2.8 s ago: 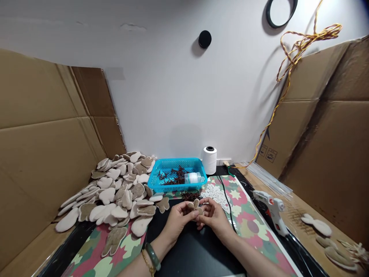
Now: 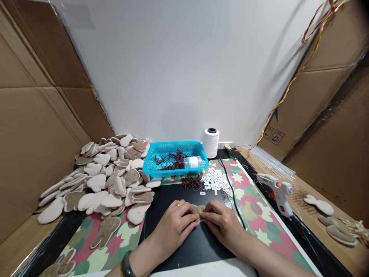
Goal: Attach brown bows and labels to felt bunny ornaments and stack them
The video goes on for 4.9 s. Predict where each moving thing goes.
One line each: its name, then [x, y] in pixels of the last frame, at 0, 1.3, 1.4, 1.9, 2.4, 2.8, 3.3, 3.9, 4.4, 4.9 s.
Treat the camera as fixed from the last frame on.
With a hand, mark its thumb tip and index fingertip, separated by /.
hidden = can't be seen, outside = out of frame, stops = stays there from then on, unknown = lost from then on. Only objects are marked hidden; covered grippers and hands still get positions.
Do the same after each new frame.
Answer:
brown felt bunny ornament: [198, 212] [193, 213] [193, 213] [192, 212] [194, 215] [194, 215] [193, 214] [194, 214] [191, 208] [209, 215]
left hand: [196, 220]/[200, 221] [195, 220]/[196, 220] [195, 220]/[196, 220] [194, 218]/[195, 218] [195, 219]/[200, 211] [192, 217]/[198, 216] [189, 217]/[194, 216] [188, 214]/[191, 212] [188, 207]/[189, 208] [209, 213]/[204, 216]
right hand: [205, 218]/[197, 218] [200, 216]/[201, 222] [200, 217]/[202, 222] [201, 217]/[202, 220] [201, 214]/[202, 219] [202, 214]/[201, 218] [201, 215]/[200, 218] [196, 178]/[202, 182] [209, 180]/[209, 184] [214, 209]/[213, 214]

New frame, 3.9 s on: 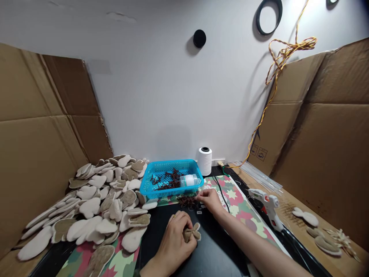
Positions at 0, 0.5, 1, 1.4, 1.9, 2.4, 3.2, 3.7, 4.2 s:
brown felt bunny ornament: [192, 233] [189, 225] [204, 229] [209, 227] [207, 229] [205, 227] [202, 224] [201, 227] [202, 221]
left hand: [186, 235]/[190, 233] [186, 227]/[187, 228] [207, 231]/[202, 234] [208, 230]/[208, 230] [204, 230]/[208, 234] [201, 229]/[206, 231] [197, 227]/[201, 227] [195, 229]/[200, 228] [197, 224]/[199, 226]
right hand: [193, 196]/[199, 200] [205, 197]/[205, 202] [211, 226]/[211, 232] [211, 227]/[211, 236] [208, 214]/[207, 222] [205, 220]/[205, 228] [200, 227]/[206, 235] [200, 220]/[200, 227] [201, 225]/[205, 234]

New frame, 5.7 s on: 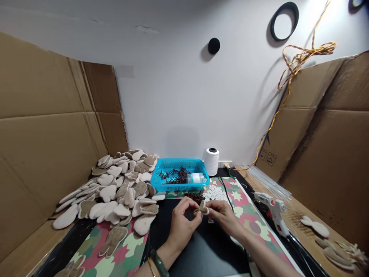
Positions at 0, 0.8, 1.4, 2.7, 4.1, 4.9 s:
brown felt bunny ornament: [202, 209] [195, 203] [203, 211] [207, 214] [203, 203] [205, 208]
left hand: [199, 211]/[200, 213] [195, 205]/[194, 206] [203, 211]/[201, 215] [209, 213]/[204, 210] [205, 210]/[206, 214] [204, 206]/[201, 205]
right hand: [202, 210]/[202, 217] [197, 207]/[197, 215] [199, 209]/[203, 216] [208, 200]/[208, 207] [202, 209]/[203, 212] [198, 214]/[202, 209]

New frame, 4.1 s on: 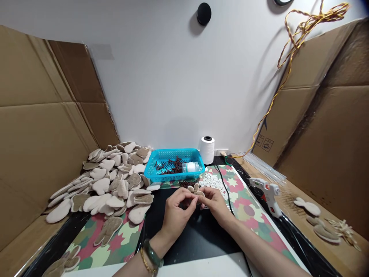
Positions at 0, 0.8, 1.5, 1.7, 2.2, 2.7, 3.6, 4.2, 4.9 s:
brown felt bunny ornament: [196, 192] [198, 196] [197, 200] [196, 200] [195, 200] [195, 197] [192, 193] [149, 198] [47, 268]
left hand: [197, 198]/[199, 201] [197, 194]/[194, 193] [194, 191]/[191, 194] [191, 189]/[190, 193] [195, 191]/[192, 195] [198, 195]/[195, 196] [197, 194]/[193, 199] [151, 198]/[150, 184] [63, 266]/[67, 257]
right hand: [195, 197]/[196, 200] [191, 202]/[195, 197] [194, 199]/[197, 192] [194, 198]/[198, 192] [189, 206]/[194, 196] [189, 207]/[194, 200] [192, 198]/[193, 201] [190, 204]/[191, 206] [106, 246]/[109, 245]

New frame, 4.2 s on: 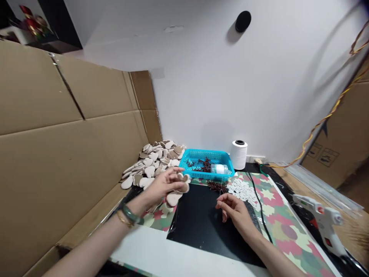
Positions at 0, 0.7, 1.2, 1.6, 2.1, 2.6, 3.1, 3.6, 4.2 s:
brown felt bunny ornament: [183, 185] [123, 213] [126, 207] stops
brown felt bunny ornament: [152, 203] [149, 205] [205, 217] [215, 213] [212, 210] [211, 213] stops
left hand: [185, 185]/[184, 174] [130, 215]/[131, 211] [182, 208]/[186, 211] [212, 213]/[216, 218] [211, 215]/[214, 220] [210, 215]/[211, 219] [210, 216]/[212, 218] [207, 213]/[209, 219] [211, 217]/[213, 216]
right hand: [217, 200]/[218, 203] [152, 213]/[153, 213] [210, 217]/[205, 226] [227, 212]/[220, 214] [220, 216]/[214, 218] [216, 214]/[216, 221] [216, 218]/[216, 221] stops

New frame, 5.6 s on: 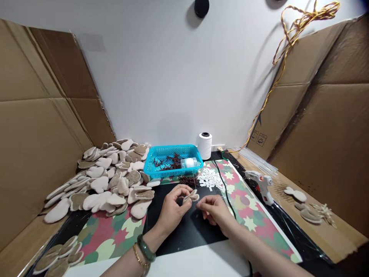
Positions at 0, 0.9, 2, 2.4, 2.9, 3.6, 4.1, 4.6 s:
brown felt bunny ornament: [191, 198] [196, 198] [196, 197] [192, 196] [189, 189] [187, 197] [188, 200] [197, 204]
left hand: [191, 199]/[190, 201] [191, 199]/[195, 200] [191, 199]/[194, 201] [190, 198]/[192, 199] [190, 189]/[188, 191] [190, 196]/[189, 198] [191, 203]/[191, 202] [194, 207]/[197, 207]
right hand: [196, 204]/[199, 209] [200, 212]/[201, 217] [194, 206]/[199, 211] [198, 192]/[198, 199] [191, 195]/[191, 197] [194, 201]/[190, 205] [197, 195]/[195, 201] [198, 191]/[193, 197]

